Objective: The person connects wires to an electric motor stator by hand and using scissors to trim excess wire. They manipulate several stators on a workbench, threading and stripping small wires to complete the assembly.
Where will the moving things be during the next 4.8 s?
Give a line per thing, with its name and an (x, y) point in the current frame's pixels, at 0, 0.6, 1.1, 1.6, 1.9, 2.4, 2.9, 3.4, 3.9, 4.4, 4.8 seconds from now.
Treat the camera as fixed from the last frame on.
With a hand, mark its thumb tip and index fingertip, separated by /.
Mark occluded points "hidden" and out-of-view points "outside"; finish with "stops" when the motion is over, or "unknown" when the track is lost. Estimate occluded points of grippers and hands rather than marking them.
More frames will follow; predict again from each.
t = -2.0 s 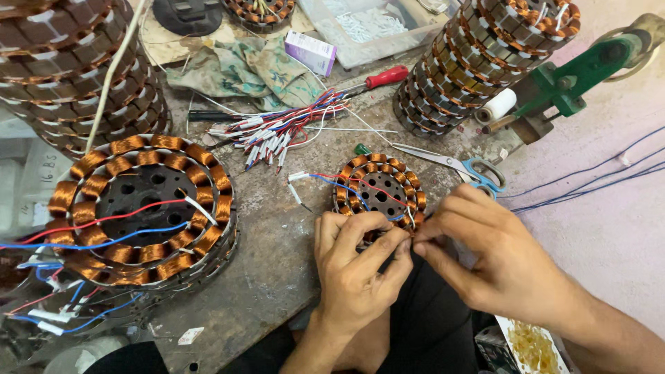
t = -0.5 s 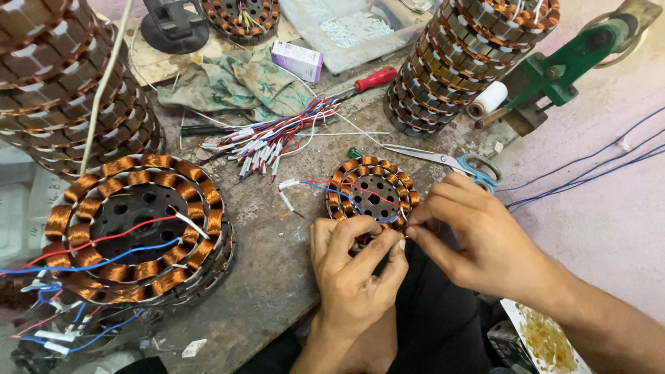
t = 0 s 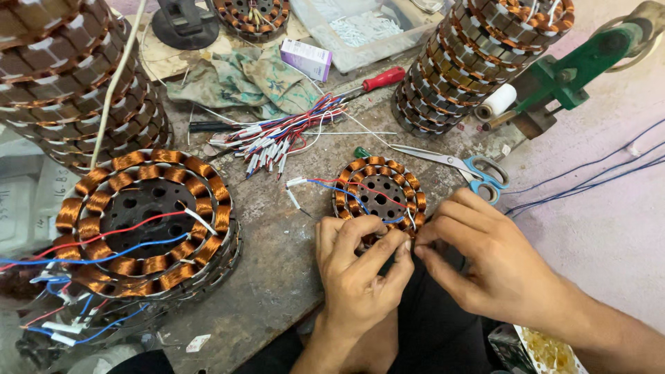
copper-wound motor stator: (379, 198) (379, 202) (378, 201) (385, 200) (386, 204) (393, 200) (394, 199) (392, 200) (392, 200) (390, 202) (382, 205)
blue-handled scissors: (455, 163) (455, 163) (455, 163) (454, 164) (469, 200) (400, 331) (397, 328) (399, 330) (459, 271) (446, 161) (456, 166)
right hand: (424, 252)/(425, 242) (420, 245)/(423, 239) (417, 223)/(421, 216) (490, 194)/(481, 168) (491, 245)/(475, 226) (420, 337)/(412, 330) (418, 335)/(411, 333) (419, 330)/(412, 332) (489, 304)/(464, 293) (475, 213)/(457, 192) (441, 254)/(414, 236)

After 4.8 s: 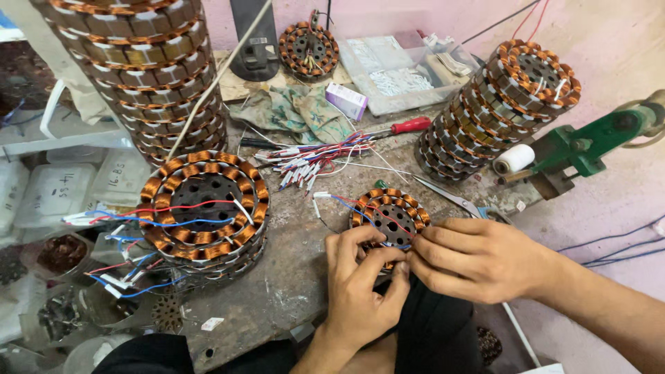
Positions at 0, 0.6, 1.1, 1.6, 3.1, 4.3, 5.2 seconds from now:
copper-wound motor stator: (390, 225) (391, 224) (392, 222) (393, 225) (408, 240) (233, 190) (225, 190)
copper-wound motor stator: (536, 75) (536, 75) (536, 75) (536, 75) (536, 75) hidden (529, 92)
left hand: (403, 268)/(400, 255) (404, 267)/(402, 255) (406, 265)/(403, 255) (406, 265)/(403, 253) (427, 298)/(424, 198) (288, 247)/(235, 124) (556, 133)/(599, 12)
right hand: (437, 278)/(413, 255) (430, 266)/(425, 252) (424, 266)/(423, 262) (434, 279)/(419, 256) (376, 354)/(377, 346) (335, 343)/(334, 337) (365, 334)/(363, 331)

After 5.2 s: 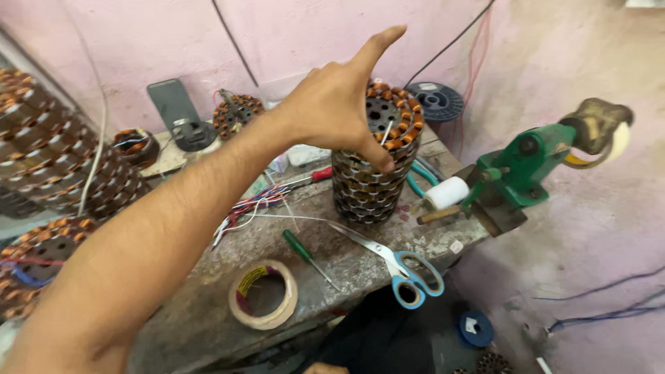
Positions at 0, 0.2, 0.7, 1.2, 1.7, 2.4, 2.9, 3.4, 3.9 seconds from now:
copper-wound motor stator: (380, 116) (363, 119) (257, 275) stops
red, blue and black lead wire set: hidden hidden hidden hidden (179, 229) (188, 173) (138, 170) (268, 336) outside
left hand: (387, 165)/(402, 23) (362, 186)/(348, 24) (269, 327)/(224, 207) (197, 284)/(177, 240) (197, 292)/(195, 297) (204, 218)/(153, 173) (244, 194)/(204, 152) outside/(236, 335) outside

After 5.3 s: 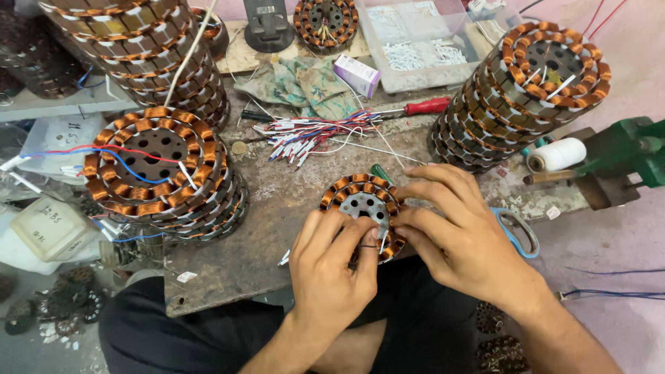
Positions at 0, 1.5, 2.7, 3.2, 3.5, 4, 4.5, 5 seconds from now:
copper-wound motor stator: (363, 215) (363, 214) (372, 216) (377, 216) stops
red, blue and black lead wire set: (348, 244) (359, 243) (350, 232) (355, 233) (359, 233) stops
left hand: (373, 235)/(372, 225) (389, 243)/(383, 231) (380, 244)/(378, 234) (379, 246)/(375, 236) (379, 246)/(376, 237) (379, 245)/(374, 235) stops
right hand: (403, 234)/(402, 221) (398, 225)/(398, 216) (391, 222)/(387, 216) (412, 249)/(404, 234) (430, 251)/(408, 233) (428, 243)/(420, 239) (407, 227)/(406, 218) (407, 228)/(407, 218)

